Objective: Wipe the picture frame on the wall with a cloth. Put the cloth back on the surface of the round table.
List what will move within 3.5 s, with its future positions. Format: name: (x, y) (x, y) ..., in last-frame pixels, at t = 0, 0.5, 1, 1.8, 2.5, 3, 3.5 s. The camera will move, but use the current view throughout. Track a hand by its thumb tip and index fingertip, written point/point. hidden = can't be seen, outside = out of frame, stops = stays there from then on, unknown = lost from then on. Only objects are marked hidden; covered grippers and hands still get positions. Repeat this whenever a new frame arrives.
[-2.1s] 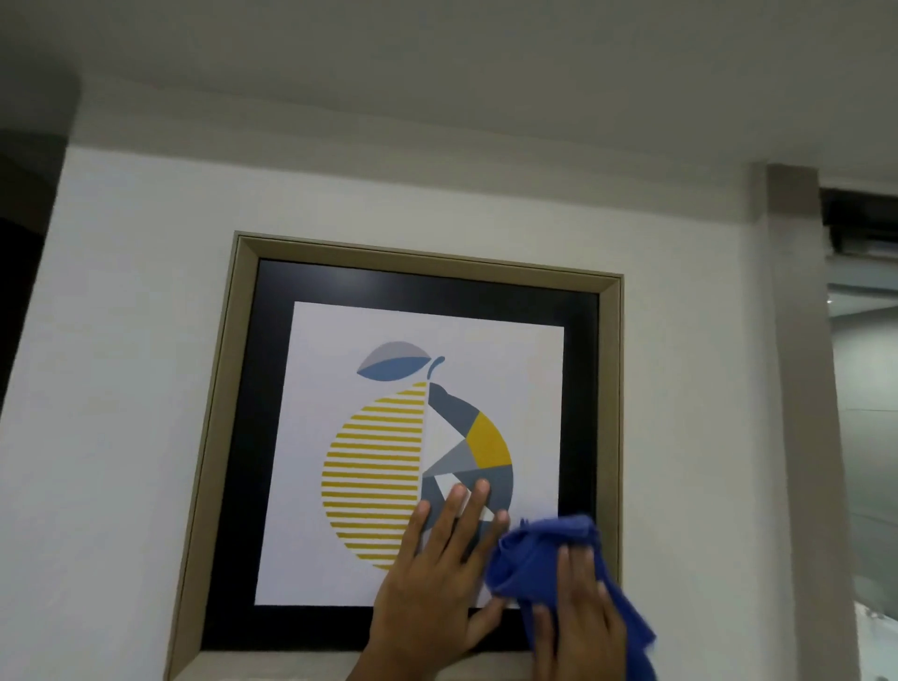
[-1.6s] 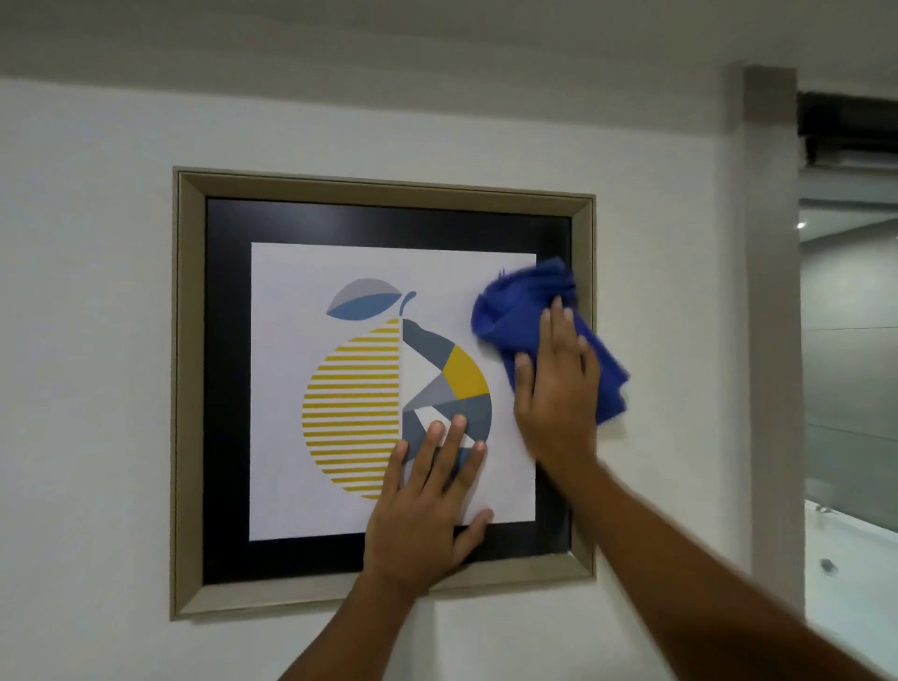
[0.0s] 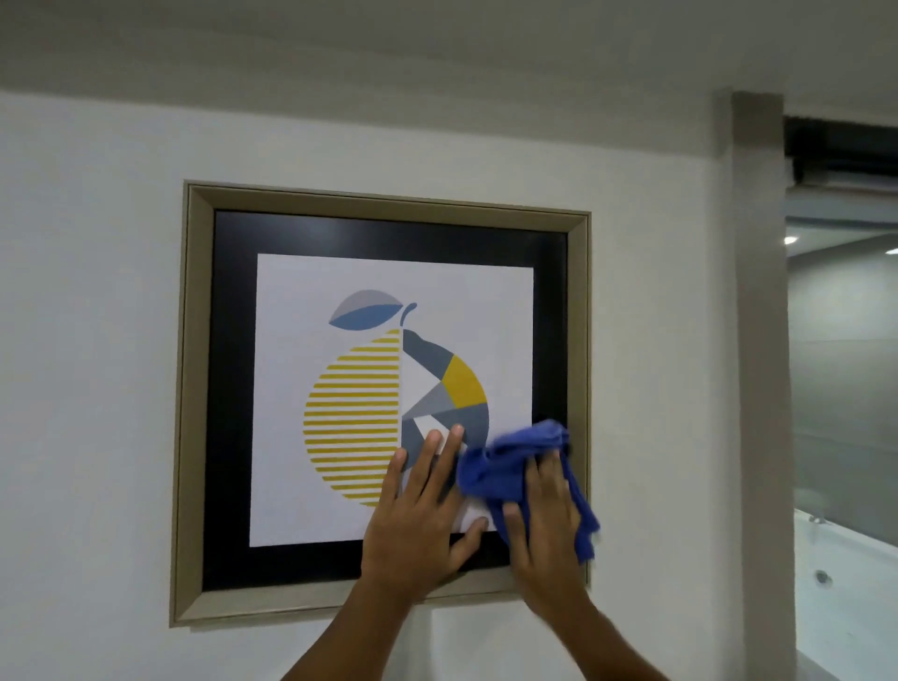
blue cloth: (530, 480) (531, 305) (532, 360) (538, 463) (533, 377) (590, 611) outside
left hand: (479, 507)/(467, 441) (478, 511)/(465, 443) (476, 513)/(463, 442) (478, 516)/(466, 444) (480, 511)/(466, 442) (550, 617)/(520, 530) outside
right hand: (510, 500)/(536, 446) (506, 348)/(538, 303) (506, 375)/(537, 333) (512, 473)/(540, 442) (505, 408)/(542, 367) outside/(573, 611) outside

